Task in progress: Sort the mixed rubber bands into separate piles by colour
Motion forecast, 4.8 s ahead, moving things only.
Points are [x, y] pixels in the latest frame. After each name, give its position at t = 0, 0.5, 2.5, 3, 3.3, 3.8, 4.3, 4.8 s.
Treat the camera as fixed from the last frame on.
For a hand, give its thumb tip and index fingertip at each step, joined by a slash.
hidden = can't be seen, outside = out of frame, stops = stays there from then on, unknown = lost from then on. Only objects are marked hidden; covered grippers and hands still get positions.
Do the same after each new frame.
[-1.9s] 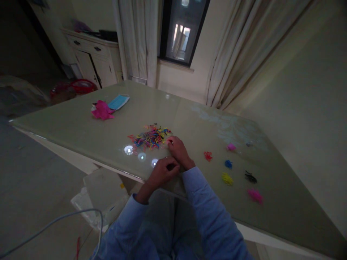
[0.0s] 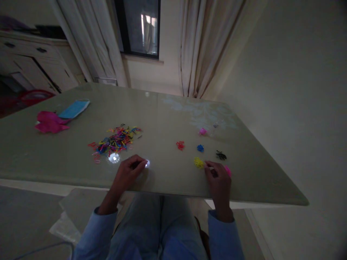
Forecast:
left hand: [146, 162]/[145, 166] [143, 159]/[143, 162] [227, 165]/[227, 168] [223, 165]/[222, 168] [222, 162]/[222, 164] [151, 161]/[154, 161] [145, 169]/[149, 168] [144, 171]/[147, 172]
right hand: [206, 164]/[204, 163] [171, 172]/[168, 170] unknown

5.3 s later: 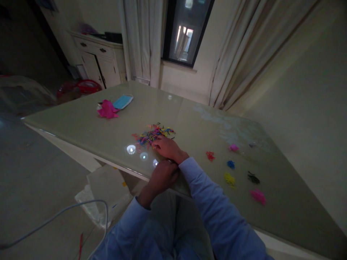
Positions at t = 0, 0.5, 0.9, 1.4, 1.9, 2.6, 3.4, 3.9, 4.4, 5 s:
red rubber band: hidden [152, 148] [152, 147] [157, 141] [181, 150] [222, 156] hidden hidden hidden hidden
left hand: [177, 171]/[177, 172] [177, 171]/[177, 171] [176, 171]/[176, 171] [177, 170]/[178, 170] [177, 169]/[180, 168] [179, 168]/[180, 168] [179, 168]/[181, 168] [170, 158]/[171, 157] [158, 147]/[157, 147] [165, 148]/[163, 150]
right hand: [155, 146]/[152, 147] [156, 146]/[155, 148] [155, 146]/[156, 148] [158, 143]/[156, 145] [185, 150]/[184, 149] [223, 156]/[221, 157] [210, 157]/[207, 158] [196, 175]/[194, 177] stops

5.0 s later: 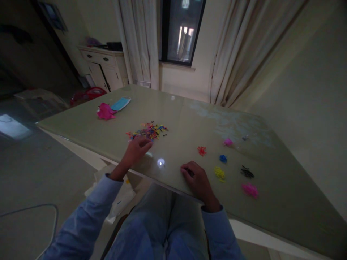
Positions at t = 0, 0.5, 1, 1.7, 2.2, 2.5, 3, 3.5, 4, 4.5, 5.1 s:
pink rubber band: [152, 142] [201, 164] [256, 184] hidden hidden hidden hidden hidden hidden hidden hidden
pink rubber band: hidden hidden hidden hidden hidden hidden [141, 148] [142, 143] [152, 144] [193, 158] [236, 179]
left hand: [153, 143]/[152, 146] [203, 161]/[199, 165] [252, 183]/[250, 187] [252, 181]/[253, 184] [197, 162]/[197, 164] [165, 161]/[165, 164] [163, 163]/[166, 162] [163, 165]/[165, 165] [164, 161]/[164, 162] stops

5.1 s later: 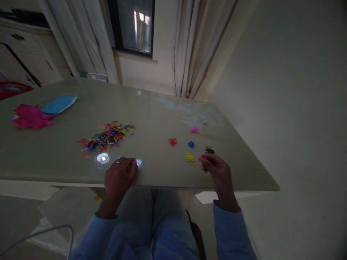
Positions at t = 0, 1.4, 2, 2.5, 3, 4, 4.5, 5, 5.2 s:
pink rubber band: hidden hidden hidden [90, 155] [105, 155] [213, 159] hidden hidden hidden
left hand: [135, 161]/[134, 161] [135, 160]/[135, 161] [85, 158]/[89, 155] [86, 155]/[92, 156] [101, 155]/[103, 157] [209, 159]/[210, 162] [209, 159]/[212, 162] [188, 149]/[191, 150] [145, 152]/[149, 152]
right hand: [202, 158]/[202, 157] [146, 169]/[144, 169] [150, 166]/[147, 167] stops

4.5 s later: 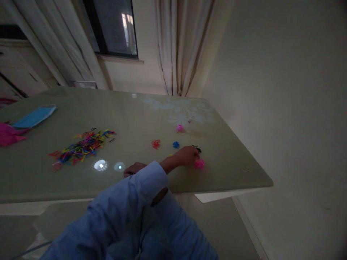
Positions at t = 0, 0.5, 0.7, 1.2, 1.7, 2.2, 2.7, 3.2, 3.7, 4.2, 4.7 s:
pink rubber band: hidden hidden hidden hidden hidden hidden [99, 146] [96, 146] [91, 145] [115, 157] [178, 163]
left hand: [194, 159]/[198, 162] [163, 152]/[167, 152] [117, 160]/[124, 159] [94, 169]/[100, 166] [94, 169]/[101, 166] [94, 169]/[100, 166] [94, 169]/[100, 166] [94, 169]/[100, 166] [93, 169]/[99, 166] [92, 169]/[98, 166] [92, 167]/[96, 166]
right hand: [126, 174]/[130, 176] [131, 175]/[124, 175] [127, 175]/[123, 176] [111, 166]/[108, 166] [103, 144]/[101, 147] [98, 145]/[97, 148] [99, 146]/[98, 148] [97, 145]/[98, 147] [87, 144]/[92, 146] [113, 160]/[117, 161] [178, 162]/[180, 162]

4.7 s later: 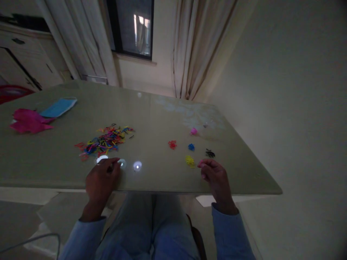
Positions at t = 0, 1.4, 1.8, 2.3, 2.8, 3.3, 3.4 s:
left hand: [117, 161]/[118, 160] [118, 161]/[119, 159] [112, 162]/[116, 158] [74, 155]/[80, 149] [73, 154]/[79, 154] [65, 153]/[75, 152] [63, 152]/[72, 151]
right hand: [201, 164]/[201, 164] [168, 174]/[165, 174] [158, 170]/[156, 171] stops

